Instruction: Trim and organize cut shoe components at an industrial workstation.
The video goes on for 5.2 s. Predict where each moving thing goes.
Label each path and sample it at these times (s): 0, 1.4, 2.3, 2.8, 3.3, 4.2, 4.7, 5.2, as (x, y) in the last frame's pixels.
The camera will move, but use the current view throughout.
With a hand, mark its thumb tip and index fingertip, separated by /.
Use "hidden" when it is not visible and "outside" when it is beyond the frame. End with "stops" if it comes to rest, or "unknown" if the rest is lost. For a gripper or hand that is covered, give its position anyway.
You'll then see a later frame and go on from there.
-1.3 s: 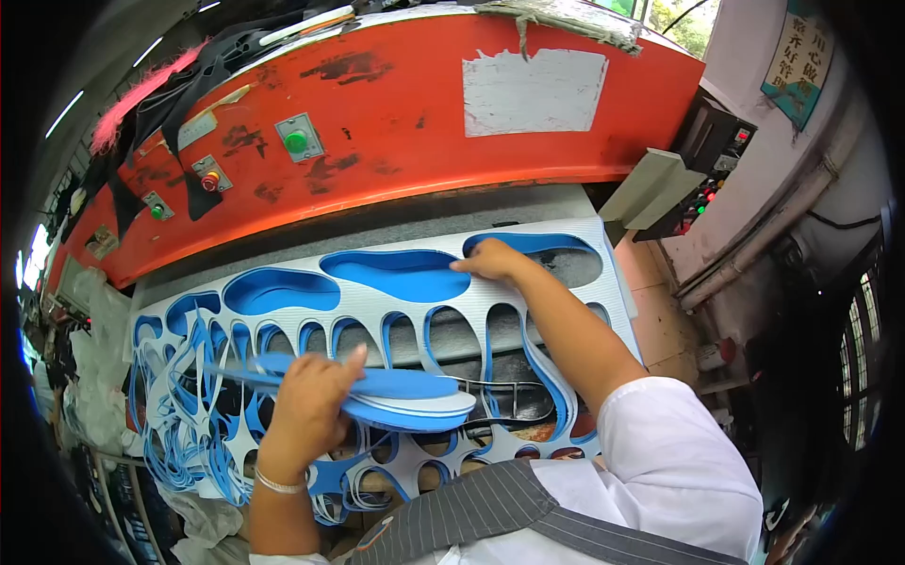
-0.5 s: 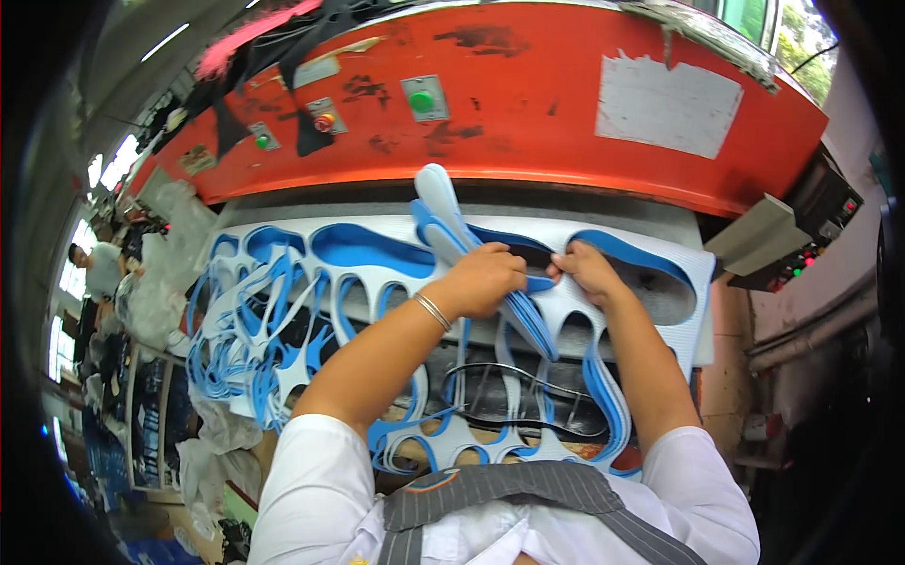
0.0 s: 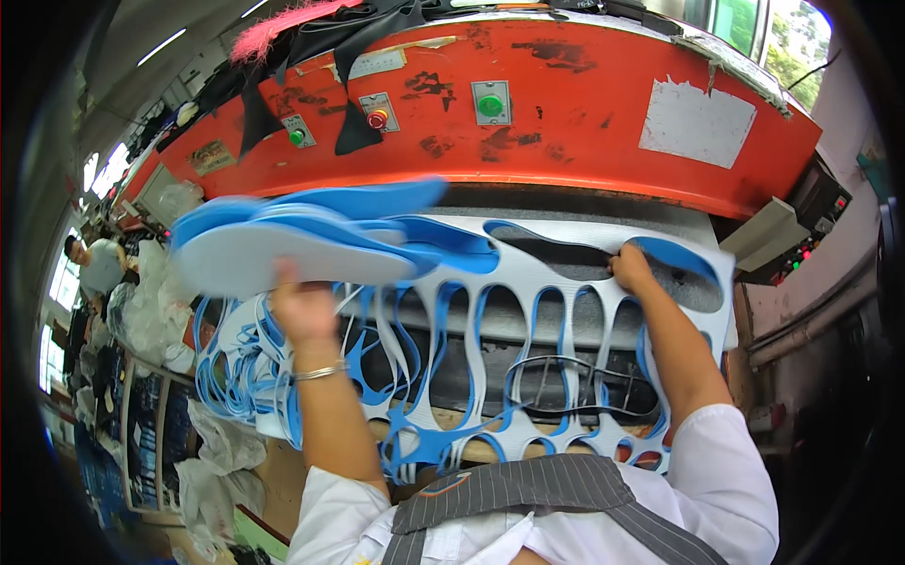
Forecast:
stack of blue and white insoles: (304, 243) (255, 350) (356, 296) (378, 273) (370, 277) (369, 278) (373, 273) (344, 270)
blue and white foam sheet with cutouts: (467, 332) (412, 335) (412, 335) (412, 335) (412, 335) (439, 324) (424, 332) (433, 315)
blue and white insole: (452, 250) (416, 257) (416, 252) (419, 240) (428, 245) (418, 244) (419, 238) (420, 229)
left hand: (279, 261)/(280, 247) (218, 325)/(232, 289) (332, 274)/(347, 266) (357, 249)/(364, 243) (346, 256)/(359, 251) (347, 259)/(354, 253) (358, 254)/(359, 249) (342, 290)/(356, 256)
right hand: (609, 260)/(615, 261) (436, 289)/(444, 259) (438, 278)/(441, 269) (422, 272)/(426, 264) (429, 270)/(433, 263) (474, 270)/(464, 248) (478, 283)/(473, 259) (477, 254)/(467, 235)

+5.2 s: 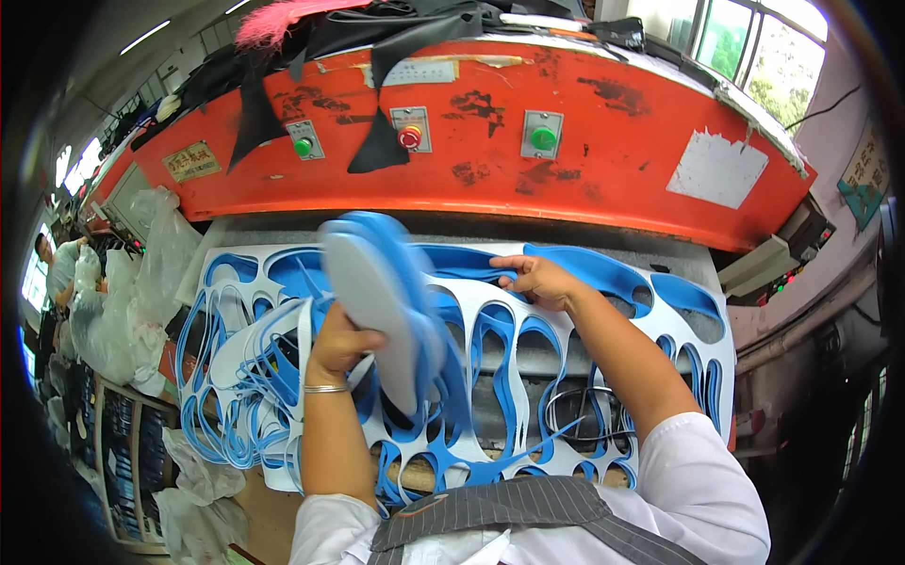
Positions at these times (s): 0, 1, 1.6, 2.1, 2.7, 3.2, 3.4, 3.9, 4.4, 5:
stack of blue and white insoles: (382, 314) (474, 379) (390, 290) (386, 281) (384, 278) (385, 278) (383, 281) (517, 322) (536, 328) (471, 314)
blue and white foam sheet with cutouts: (464, 353) (445, 366) (445, 370) (360, 342) stops
blue and white insole: (460, 266) (454, 295) (461, 278) (565, 295) (440, 305) (614, 247) (628, 276) (568, 229) (496, 247) (731, 183)
left hand: (385, 338)/(391, 296) (486, 384)/(494, 342) (386, 253)/(376, 252) (370, 255)/(365, 259) (372, 257)/(361, 261) (377, 259)/(361, 267) (374, 258)/(353, 265) (493, 353)/(512, 263) (533, 344)/(534, 303) (472, 331)/(469, 295)
right hand: (507, 289)/(492, 267) (502, 333)/(503, 322) (460, 312)/(457, 306) (621, 341)/(646, 342) (488, 315)/(464, 276) (641, 198)/(622, 194) (663, 252)/(656, 240) (587, 239)/(575, 234) (543, 293)/(536, 278) (749, 206)/(736, 215)

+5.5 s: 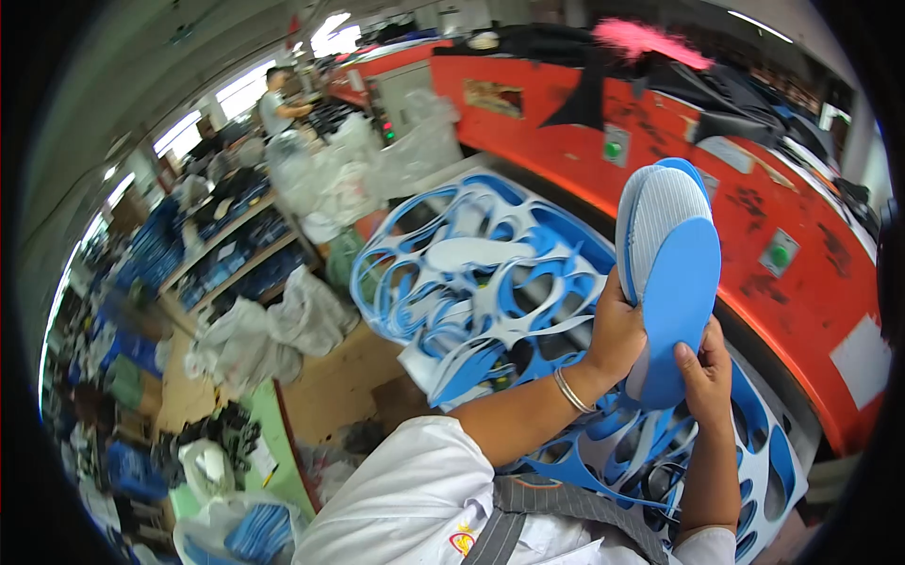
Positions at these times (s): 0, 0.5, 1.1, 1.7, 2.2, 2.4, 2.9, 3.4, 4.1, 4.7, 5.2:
stack of blue and white insoles: (660, 268) (438, 247) (373, 262) (398, 255) (401, 244) (412, 243) (445, 198) (504, 208) (429, 160) (452, 198) (440, 183)
blue and white foam sheet with cutouts: (573, 332) (573, 332) (573, 332) (573, 332) (573, 332) (573, 332) (573, 332) (575, 392) (509, 308) stops
blue and white insole: (679, 308) (433, 247) (365, 255) hidden hidden hidden hidden hidden hidden hidden hidden
blue and white insole: (478, 254) (480, 251) (483, 249) (404, 243) (401, 239) (411, 236) (446, 189) (508, 203) hidden hidden hidden
blue and white insole: hidden hidden hidden hidden (589, 254) (584, 254) (579, 251) (780, 512) (437, 160) (461, 203) (448, 186)
blue and white insole: hidden hidden (467, 221) (467, 221) (467, 221) (467, 221) hidden hidden hidden (474, 217) (467, 115)
left hand: (665, 291)/(653, 263) (458, 256)/(448, 238) (345, 241)/(360, 237) (396, 242)/(408, 242) (363, 215)/(387, 211) (375, 213)/(397, 211) (411, 171)/(431, 169) (491, 197)/(477, 187) (420, 139)/(441, 139) (450, 185)/(439, 172) (437, 170)/(433, 166)
right hand: (677, 348)/(675, 339) (484, 281)/(494, 254) (515, 259)/(505, 235) (425, 275)/(432, 244) (540, 267)/(564, 251) (538, 266)/(556, 249) (551, 249)/(550, 252) (778, 544)/(792, 530) (418, 129)/(425, 137) (472, 251)/(509, 228) (470, 164)/(505, 135)

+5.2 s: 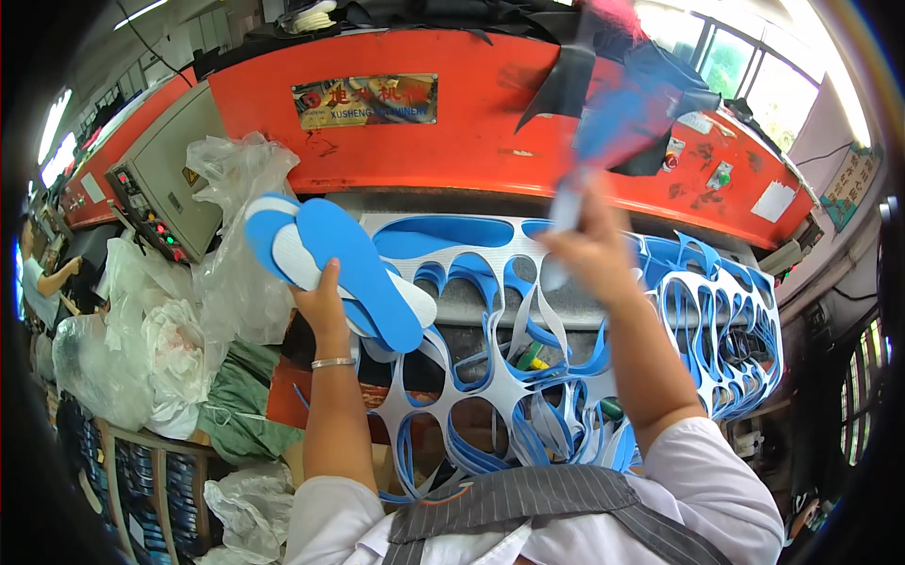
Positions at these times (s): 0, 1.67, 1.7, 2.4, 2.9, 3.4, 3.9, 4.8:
stack of blue and white insoles: (344, 275) (303, 329) (299, 330) (350, 294) (338, 276) (373, 380) outside outside
blue and white insole: (443, 236) (441, 248) (441, 247) (440, 236) (738, 196) (490, 472) outside hidden
left hand: (333, 260)/(305, 255) (259, 337)/(280, 307) (254, 343)/(274, 309) (344, 277)/(322, 274) (325, 263)/(311, 258) (393, 422)/(339, 365) outside outside
right hand: (540, 240)/(558, 168) (409, 276)/(407, 245) (410, 276)/(406, 245) (392, 263)/(393, 247) (775, 145)/(750, 135) (446, 353)/(408, 292) outside/(367, 544) outside

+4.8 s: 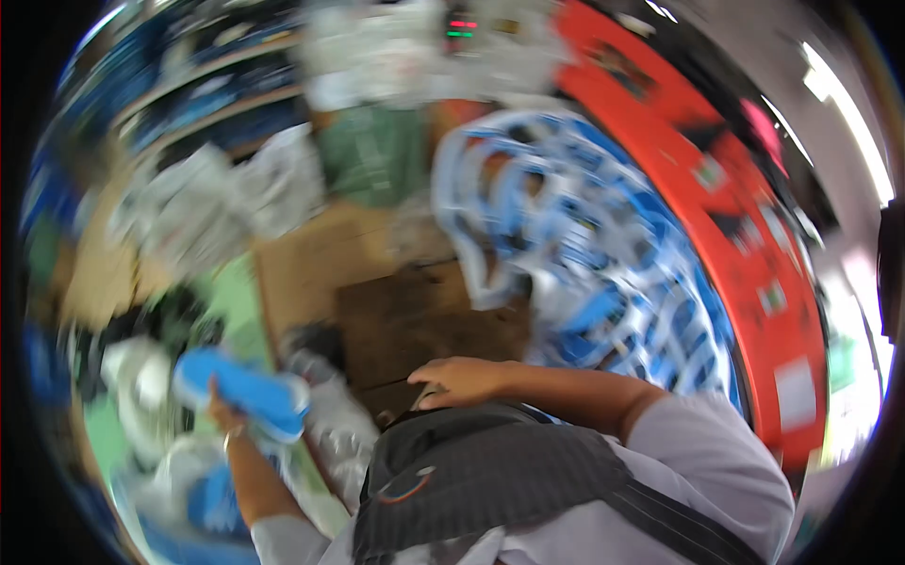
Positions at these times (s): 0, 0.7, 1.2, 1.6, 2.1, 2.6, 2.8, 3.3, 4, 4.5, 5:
blue and white foam sheet with cutouts: (601, 254) (601, 254) (601, 254) (601, 254) (601, 254) (601, 254) (601, 254) (601, 254) (653, 384) (653, 387) (667, 402)
orange-handled scissors: hidden hidden (806, 259) (804, 267) (812, 283) (783, 315) (761, 336) (725, 370) (726, 433) (728, 454) (724, 462)
left hand: (220, 384)/(223, 373) (405, 258)/(386, 239) (414, 255)/(389, 244) (340, 304)/(315, 305) (446, 199)/(431, 177) (693, 212)/(693, 193) (736, 314)/(738, 296) (738, 355)/(736, 368) (702, 416)/(712, 401) (707, 417)/(700, 410) (732, 384)/(724, 377)
right hand: (427, 396)/(415, 371) (629, 352)/(628, 336) (808, 264)/(810, 265) (805, 277)/(807, 279) (811, 300)/(815, 274) (856, 352)/(856, 353) (780, 362)/(781, 363) (701, 397)/(718, 388) (728, 430)/(718, 441) (725, 451)/(727, 462) (729, 458)/(710, 474)

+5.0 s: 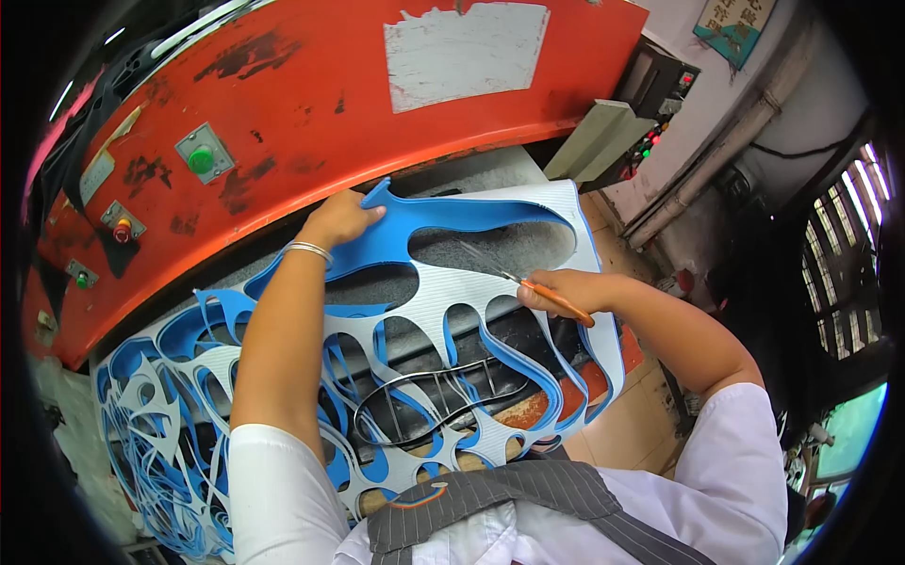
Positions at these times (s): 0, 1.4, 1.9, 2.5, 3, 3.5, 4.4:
blue and white foam sheet with cutouts: (375, 353) (356, 367) (341, 392) (312, 396) (258, 410) (255, 406) (267, 402)
orange-handled scissors: (526, 285) (486, 252) (450, 252) (429, 245) (300, 280) (357, 273) (331, 301)
left hand: (383, 211)/(370, 217) (367, 205)/(359, 206) (337, 191)/(333, 183) (167, 315)/(165, 306) (250, 366)/(233, 336) (254, 388)/(251, 369) (294, 381)/(287, 381)
right hand: (514, 302)/(536, 304) (465, 266)/(494, 278) (446, 295)/(488, 246) (436, 286)/(462, 228) (300, 318)/(336, 257) (336, 300)/(409, 278) (317, 323)/(339, 268)

